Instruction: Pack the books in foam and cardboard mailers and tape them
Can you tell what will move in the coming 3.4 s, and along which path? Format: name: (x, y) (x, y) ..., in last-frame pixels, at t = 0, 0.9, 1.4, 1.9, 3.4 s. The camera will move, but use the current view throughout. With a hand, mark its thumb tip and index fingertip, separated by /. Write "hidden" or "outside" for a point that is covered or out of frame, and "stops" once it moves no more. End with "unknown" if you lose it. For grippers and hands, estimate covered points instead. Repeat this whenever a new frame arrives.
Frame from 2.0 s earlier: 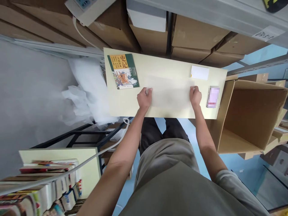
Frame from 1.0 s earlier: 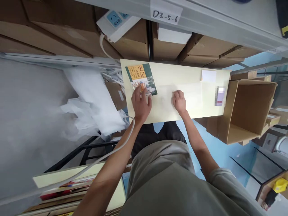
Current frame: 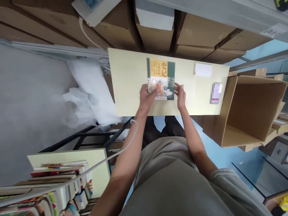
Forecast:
green and orange book: (161, 79) (181, 91) (178, 91) (175, 88) (173, 89)
translucent foam sheet: (178, 90) (178, 90) (170, 91) (178, 89) (178, 90)
left hand: (158, 88)/(151, 87) (160, 93)/(153, 89) (151, 93)/(149, 94) (182, 93)/(183, 94) (170, 93)/(165, 89)
right hand: (179, 86)/(173, 84) (188, 91)/(188, 90) (185, 91)/(185, 90) (187, 88)/(182, 93) (183, 88)/(183, 93)

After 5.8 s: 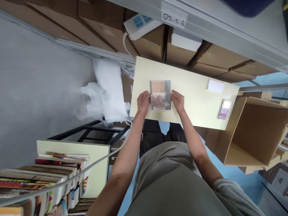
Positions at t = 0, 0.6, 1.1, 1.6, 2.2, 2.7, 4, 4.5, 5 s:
green and orange book: (161, 95) (154, 87) (146, 78) stops
translucent foam sheet: (161, 95) (154, 87) (146, 78) stops
small cardboard mailer with two labels: hidden hidden hidden hidden hidden outside (140, 165) (170, 110) (178, 109)

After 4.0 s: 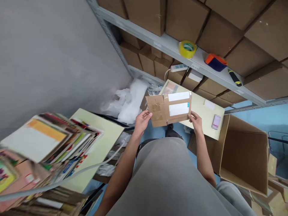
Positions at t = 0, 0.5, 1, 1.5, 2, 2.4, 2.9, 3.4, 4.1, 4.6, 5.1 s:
green and orange book: (170, 88) (170, 88) (170, 88) (170, 88) (170, 88) (170, 88) (169, 90) (171, 89) (197, 90) (194, 94) (185, 98)
translucent foam sheet: (170, 88) (170, 88) (170, 88) (170, 88) (170, 88) (170, 88) (169, 90) (171, 89) (197, 90) (194, 94) (185, 98)
small cardboard mailer with two labels: (169, 109) (186, 92) (187, 100) (188, 99) (186, 99) (185, 101) (185, 100) (185, 97) (184, 87) (182, 99) (184, 103)
left hand: (153, 113)/(151, 112) (169, 94)/(166, 95) (177, 100)/(178, 99) (176, 103)/(173, 105) (174, 102)/(174, 100) (174, 101)/(175, 100) (167, 93)/(163, 92) (169, 93)/(166, 91) (189, 93)/(186, 96) (179, 102)/(179, 104) (180, 106)/(178, 108)
right hand: (188, 114)/(188, 111) (198, 100)/(197, 100) (189, 106)/(189, 105) (197, 97)/(199, 95) (194, 104)/(194, 105) (193, 106)/(193, 107) (195, 102)/(197, 104) (195, 97)/(194, 99) (199, 88)/(195, 92) (196, 97)/(197, 101) (191, 103)/(187, 103)

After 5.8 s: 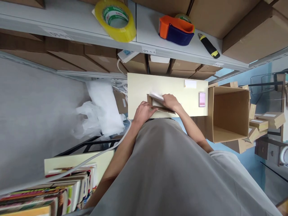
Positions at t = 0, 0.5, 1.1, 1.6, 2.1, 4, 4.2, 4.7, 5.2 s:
green and orange book: (158, 98) (159, 99) (141, 88) (140, 92) (139, 95) stops
translucent foam sheet: (158, 98) (159, 99) (141, 88) (140, 92) (139, 95) stops
left hand: (158, 109)/(155, 109) (158, 109)/(156, 109) (131, 89)/(129, 88) unknown
right hand: (164, 101)/(163, 100) (167, 104)/(165, 103) (138, 85)/(142, 86) (173, 106)/(181, 103) (170, 107)/(169, 107) outside outside outside (155, 145)/(160, 120)

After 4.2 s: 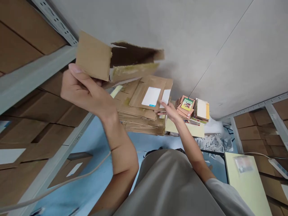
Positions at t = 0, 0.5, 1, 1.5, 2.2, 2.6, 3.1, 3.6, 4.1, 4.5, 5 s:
small cardboard mailer with two labels: (152, 93) (172, 96) hidden hidden hidden hidden hidden hidden hidden hidden hidden
larger brown cardboard mailer: (118, 61) (212, 106) (265, 178) (281, 214) (276, 209) (274, 206) (280, 212) (278, 214) outside outside (266, 214)
left hand: (55, 61)/(92, 78) (207, 101)/(200, 104) (265, 161)/(253, 161) (281, 191)/(270, 187) (270, 189)/(265, 185) (259, 186)/(264, 188) (268, 195)/(266, 195) (267, 196)/(266, 197) (259, 199)/(260, 195) (258, 199)/(257, 198) (259, 197)/(258, 197)
right hand: (158, 100)/(158, 101) (238, 122)/(218, 114) (278, 197)/(277, 197) outside outside outside outside outside outside outside outside

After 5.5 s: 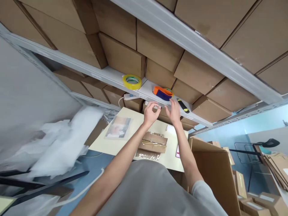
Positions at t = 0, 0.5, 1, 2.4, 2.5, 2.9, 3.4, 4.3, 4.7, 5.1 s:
orange and blue tape dispenser: (163, 93) (159, 95) (156, 137) (161, 150) (161, 145) (156, 141) (156, 141) (158, 143) (159, 144) (181, 148)
left hand: (159, 107)/(159, 107) (152, 114)/(153, 115) (151, 148)/(150, 146) (144, 141)/(142, 144) (144, 138)/(142, 140) (141, 137)/(139, 140) (143, 139)/(140, 139) (147, 135)/(149, 135) stops
right hand: (166, 106)/(168, 99) (159, 102)/(163, 97) (151, 145)/(151, 139) (159, 154)/(166, 155) (159, 148)/(167, 150) (154, 144)/(162, 145) (154, 143)/(161, 145) (155, 146)/(160, 147) (156, 147)/(160, 149) (177, 151)/(184, 156)

